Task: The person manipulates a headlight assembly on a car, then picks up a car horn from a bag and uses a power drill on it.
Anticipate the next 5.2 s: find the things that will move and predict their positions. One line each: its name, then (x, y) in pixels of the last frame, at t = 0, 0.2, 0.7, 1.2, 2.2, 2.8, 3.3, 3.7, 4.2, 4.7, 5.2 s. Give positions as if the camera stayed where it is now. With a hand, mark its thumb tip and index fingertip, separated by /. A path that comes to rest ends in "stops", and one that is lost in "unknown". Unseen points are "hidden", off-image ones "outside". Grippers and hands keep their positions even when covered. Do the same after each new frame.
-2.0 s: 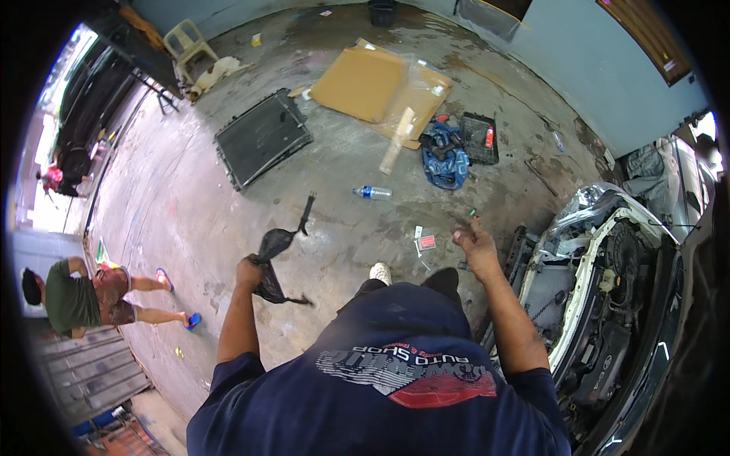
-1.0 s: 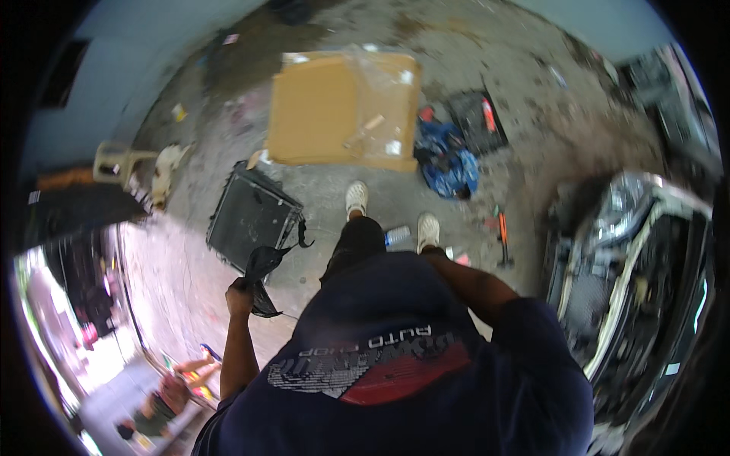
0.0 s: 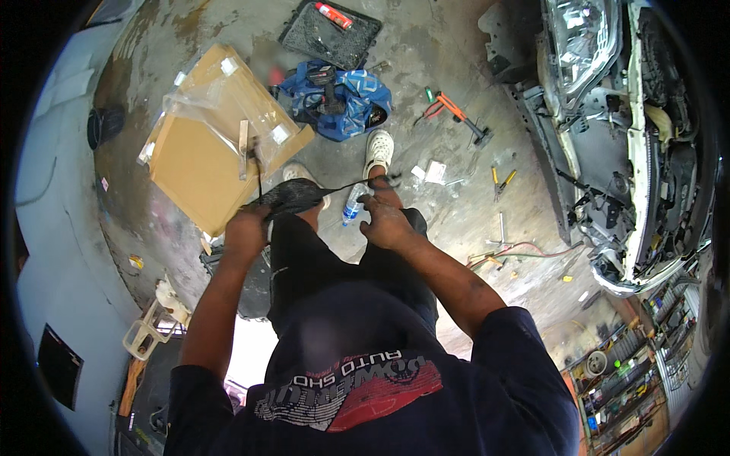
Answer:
black waist pouch: (291, 197) (212, 211) (223, 143) (230, 133) stops
dark cordless impact driver: (323, 87) (323, 87) (323, 87) (337, 88) (336, 161) (325, 166) (325, 163) (326, 159) (325, 156) (324, 161) (333, 150)
left hand: (257, 225)/(265, 213) (197, 212)/(201, 206) (250, 183)/(245, 169) (339, 199)/(337, 192) (297, 126)/(294, 121) (342, 91)/(344, 80) (349, 70)/(346, 71) (348, 73)/(343, 71) (339, 54)/(341, 55) stops
right hand: (366, 223)/(364, 202) (376, 225)/(376, 212) (364, 188)/(363, 179) (332, 118)/(329, 113) (350, 180)/(352, 170) (336, 191)/(335, 176) (336, 191)/(333, 174) (337, 189)/(335, 170) (335, 185)/(334, 177) (334, 189)/(333, 175) (334, 180)/(338, 168)

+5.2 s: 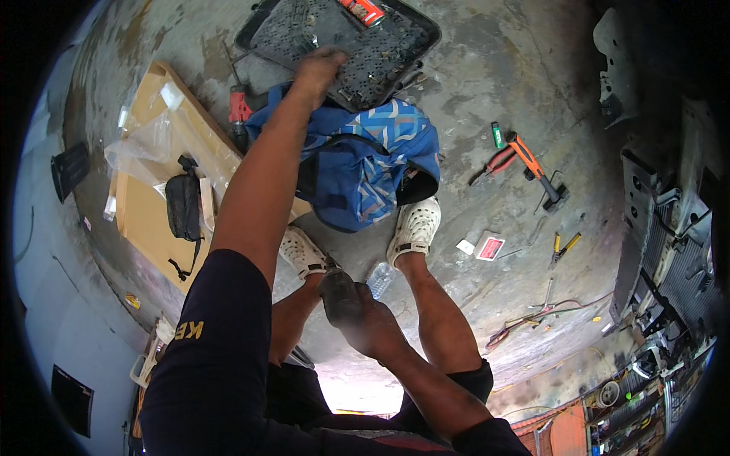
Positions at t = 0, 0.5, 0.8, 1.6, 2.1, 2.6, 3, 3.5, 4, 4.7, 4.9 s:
dark cordless impact driver: (340, 298) (354, 300) (348, 304) (349, 301) (356, 298) (330, 303) (303, 313) (310, 318) (310, 317) (305, 311) (307, 310)
handful of metal sockets and bolts: (347, 65) (355, 55) (359, 50) (350, 68) (355, 63) (362, 55) (326, 82) hidden hidden (281, 251) (280, 246)
left hand: (343, 60)/(346, 54) (388, 52)/(389, 45) (373, 58)/(362, 46) (353, 51)/(359, 54) (399, 43)/(393, 33) (361, 33)/(372, 31) (315, 57)/(344, 57) (274, 306)/(281, 307) (282, 328)/(289, 331) (279, 239)/(285, 246) (280, 223)/(285, 235)
right hand: (345, 319)/(351, 292) (356, 319)/(366, 286) (351, 324)/(361, 289) (353, 320)/(364, 288) (360, 317)/(371, 284) (338, 326)/(349, 288) (313, 334)/(319, 303) (324, 329)/(329, 305) (323, 329)/(329, 308) (314, 332)/(326, 298) (314, 331)/(327, 297)

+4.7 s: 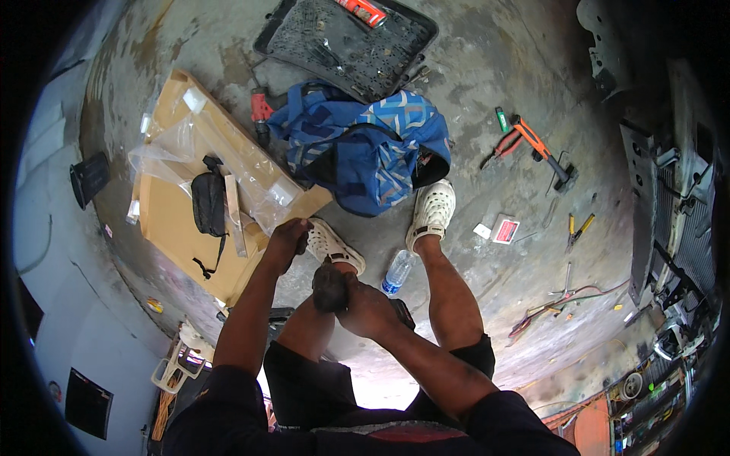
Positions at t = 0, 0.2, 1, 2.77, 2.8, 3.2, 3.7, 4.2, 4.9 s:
dark cordless impact driver: (330, 288) (331, 287) (329, 275) (345, 261) (345, 261) (346, 260) (353, 271) (337, 266) (335, 268)
handful of metal sockets and bolts: (306, 235) (305, 228) (305, 194) hidden hidden hidden hidden (284, 208) (307, 171)
left hand: (304, 223)/(310, 230) (305, 206)/(310, 218) (303, 177)/(307, 186) (319, 210)/(329, 221) (319, 210)/(328, 221) (317, 205)/(326, 218) (287, 187)/(289, 202) (279, 190)/(283, 194) (316, 148)/(325, 150)
right hand: (338, 308)/(350, 276) (338, 306)/(350, 275) (330, 297)/(342, 266) (333, 280)/(340, 260) (333, 281)/(340, 261) (333, 282)/(339, 262) (334, 282)/(340, 260) (325, 292)/(332, 270) (330, 289)/(335, 260)

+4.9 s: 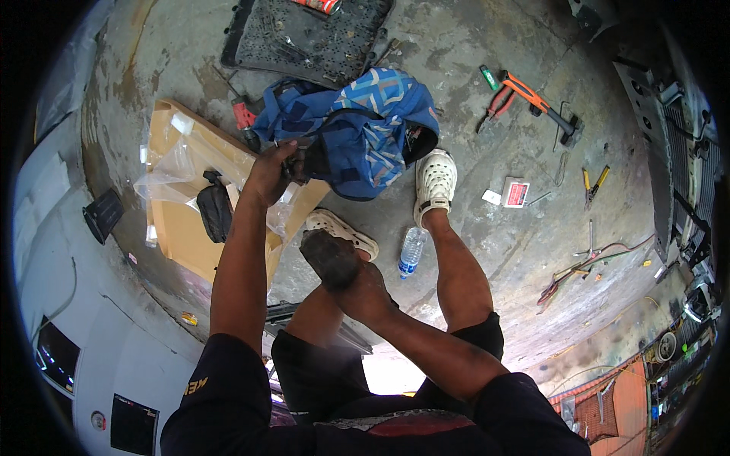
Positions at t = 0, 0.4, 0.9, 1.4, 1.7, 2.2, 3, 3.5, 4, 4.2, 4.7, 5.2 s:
dark cordless impact driver: (331, 258) (327, 261) (329, 267) (323, 280) (324, 298) (332, 289) (331, 292) (334, 296) (335, 296) (347, 291) (379, 269) (363, 238)
blue patterned duffel bag: (354, 131) (354, 131) (367, 135) (340, 147) (337, 149) (360, 141) stops
handful of metal sockets and bolts: (292, 168) hidden hidden hidden hidden hidden hidden hidden hidden hidden hidden (254, 179)
left hand: (295, 144)/(306, 144) (331, 133)/(331, 116) (370, 102)/(368, 86) (346, 167)/(351, 161) (347, 179)/(351, 175) (354, 77)/(352, 76) (300, 106)/(299, 109) (320, 112)/(321, 115) (322, 103)/(320, 99) (321, 59)/(315, 54) (334, 26)/(315, 11) (227, 188)/(272, 152)
right hand: (329, 279)/(330, 250) (329, 279)/(335, 262) (339, 282)/(346, 255) (338, 293)/(341, 272) (344, 307)/(349, 298) (345, 292)/(349, 292) (351, 297)/(353, 294) (350, 297)/(354, 290) (351, 296)/(350, 280) (364, 293)/(361, 274) (392, 282)/(393, 250) (354, 258)/(366, 237)

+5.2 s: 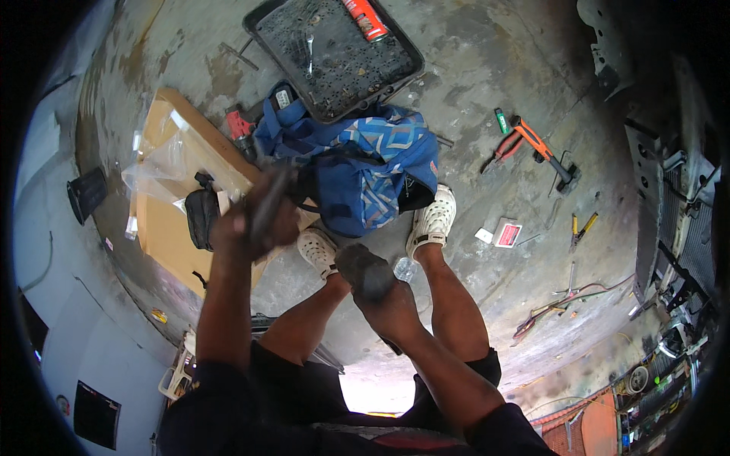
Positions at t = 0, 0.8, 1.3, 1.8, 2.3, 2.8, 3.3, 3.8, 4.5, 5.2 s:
dark cordless impact driver: (365, 271) (362, 264) (365, 265) (366, 264) (362, 263) (351, 271) (329, 277) (328, 292) (322, 293) (321, 296)
handful of metal sockets and bolts: (269, 203) (294, 280) (287, 275) (285, 270) (274, 268) (312, 273) (311, 287) (301, 298) (297, 297) (295, 300)
left hand: (240, 210)/(289, 174) (289, 270)/(315, 251) (276, 264)/(309, 235) (273, 262)/(308, 231) (261, 256)/(285, 235) (312, 244)/(328, 246) (304, 248)/(331, 249) (306, 273)/(329, 263) (301, 274)/(331, 267) (300, 274)/(328, 268)
right hand: (355, 291)/(368, 270) (358, 283)/(373, 263) (357, 282)/(368, 272) (356, 281)/(364, 277) (353, 281)/(362, 276) (342, 286)/(350, 261) (339, 294)/(343, 259) (329, 313)/(345, 253) (321, 320)/(340, 254) (337, 308)/(333, 284)

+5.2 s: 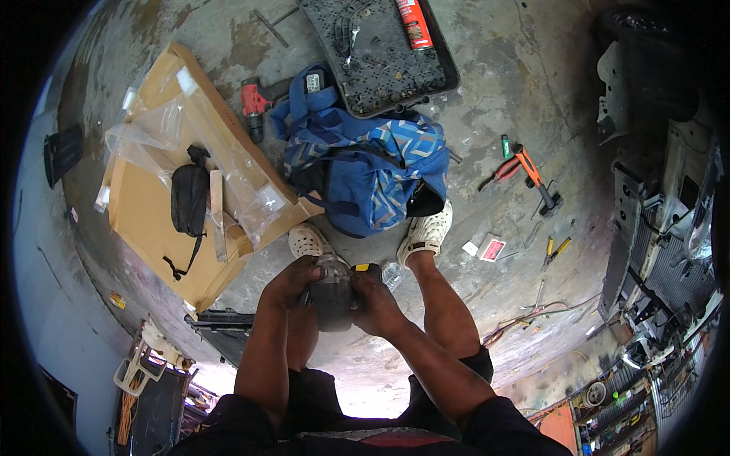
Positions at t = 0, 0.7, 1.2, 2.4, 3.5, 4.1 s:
dark cordless impact driver: (332, 294) (318, 307) (312, 330) outside (585, 455) (634, 418)
handful of metal sockets and bolts: (306, 296) hidden hidden hidden outside (636, 424)
small dark metal socket: hidden hidden (435, 73) hidden (576, 423) (625, 392)
left hand: (319, 269)/(341, 266) (307, 285)/(332, 276) (297, 316)/(326, 303) unknown
right hand: (344, 308)/(342, 282) (411, 166)/(414, 148) (432, 77)/(443, 76) (384, 444)/(383, 442) (573, 425)/(575, 422) (625, 391)/(627, 389)

